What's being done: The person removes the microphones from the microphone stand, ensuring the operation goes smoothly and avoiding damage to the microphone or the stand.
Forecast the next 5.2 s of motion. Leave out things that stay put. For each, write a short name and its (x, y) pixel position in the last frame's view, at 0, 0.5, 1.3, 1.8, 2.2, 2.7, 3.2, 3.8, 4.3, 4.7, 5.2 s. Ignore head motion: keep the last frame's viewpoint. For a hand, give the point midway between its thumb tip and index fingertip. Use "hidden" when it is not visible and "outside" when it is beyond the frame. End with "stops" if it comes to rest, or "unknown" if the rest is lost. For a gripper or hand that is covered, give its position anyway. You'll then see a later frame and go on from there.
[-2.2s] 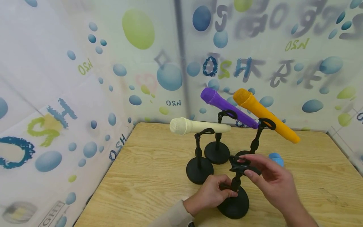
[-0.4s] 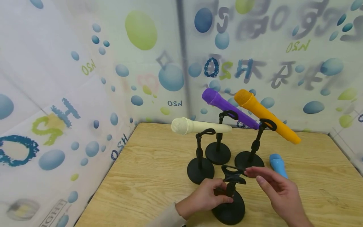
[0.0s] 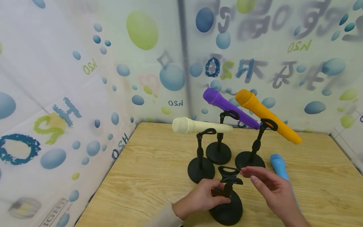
black microphone stand: (228, 190) (219, 191) (194, 190) (183, 189) (177, 184) (171, 172) (167, 160) (164, 148) (162, 138) (160, 133) (159, 131)
left hand: (226, 197) (219, 195) (196, 196) (185, 195) (179, 192) (172, 179) (168, 167) (165, 155) (162, 145) (160, 140) (159, 137)
right hand: (245, 170) (235, 171) (220, 175) (208, 178) (204, 180) (201, 177) (193, 171) (190, 169) (191, 168) (197, 167) (216, 163)

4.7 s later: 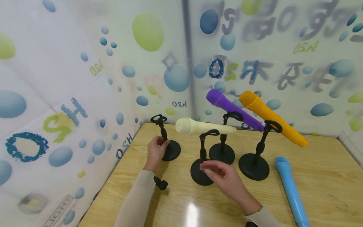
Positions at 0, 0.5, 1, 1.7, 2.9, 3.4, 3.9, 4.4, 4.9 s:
black microphone stand: (203, 154) (203, 154) (203, 154) (203, 154) (203, 154) (206, 160) (210, 168) (217, 176) (220, 179)
cream microphone: (204, 127) (204, 127) (204, 127) (204, 127) (204, 127) (207, 133) (215, 142) (224, 151) (228, 154)
left hand: (164, 140) (163, 138) (161, 136) (156, 138) (203, 163) (206, 169) (210, 177) (216, 184) (219, 187)
right hand: (200, 168) (219, 164) (242, 166) (259, 168) (267, 172) (267, 172) (266, 167) (256, 159) (243, 156)

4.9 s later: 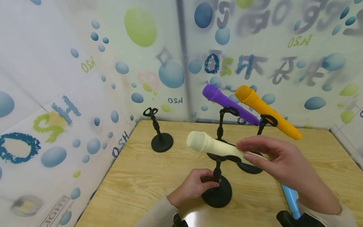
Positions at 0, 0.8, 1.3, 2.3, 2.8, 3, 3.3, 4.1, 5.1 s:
black microphone stand: (217, 174) (222, 177) (222, 178) (226, 180) stops
cream microphone: (225, 149) (231, 153) (231, 153) (234, 154) (232, 153) (232, 153) (230, 152) (225, 151) (219, 149)
left hand: (217, 182) (221, 186) (222, 187) stops
right hand: (240, 151) (221, 152) (216, 154) (217, 154) (215, 153) (214, 152) (213, 151) (209, 151) (203, 149)

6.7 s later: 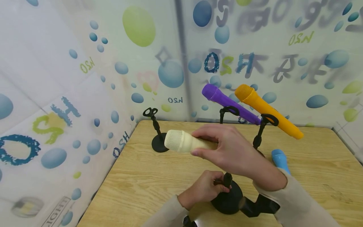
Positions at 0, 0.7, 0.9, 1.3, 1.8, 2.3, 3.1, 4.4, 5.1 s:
cream microphone: (203, 146) (197, 145) (196, 144) (192, 143) (188, 142) (186, 142) (180, 141) (218, 135) (252, 137)
right hand: (188, 145) (182, 145) (181, 144) (179, 143) (174, 142) (171, 142) (164, 142) (203, 135) (240, 133)

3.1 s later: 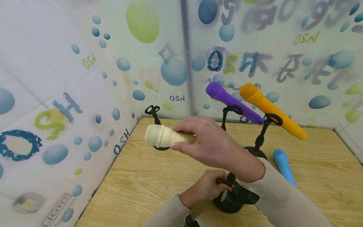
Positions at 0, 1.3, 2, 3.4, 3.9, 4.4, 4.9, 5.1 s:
black microphone stand: (231, 178) (231, 178) (233, 179) (238, 180) (241, 180) (244, 181) stops
cream microphone: (184, 140) (224, 134) (258, 137) (306, 179) (311, 183) (310, 185) (307, 184) (305, 184)
left hand: (226, 187) (229, 188) (230, 188) (236, 190) (238, 190) (241, 191) stops
right hand: (169, 140) (208, 134) (244, 133) (289, 155) (301, 161) (303, 163) (300, 163) (300, 164)

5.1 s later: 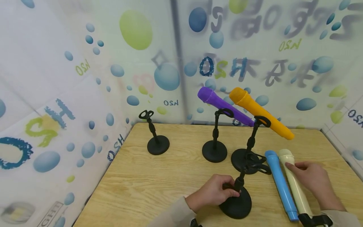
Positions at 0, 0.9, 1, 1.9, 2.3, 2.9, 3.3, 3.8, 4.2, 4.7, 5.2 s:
black microphone stand: (239, 182) (240, 183) (240, 183) (240, 183) (238, 182) (233, 181) (229, 180) (226, 180) (222, 179) (220, 179) (218, 178)
left hand: (237, 193) (237, 193) (237, 193) (237, 193) (236, 193) (231, 192) (228, 191) (224, 190) (221, 189) (219, 189) (217, 188)
right hand: (290, 164) (288, 167) (288, 168) (299, 167) (303, 167) (288, 167) (275, 166) (257, 164) (246, 164) (237, 166) (228, 167)

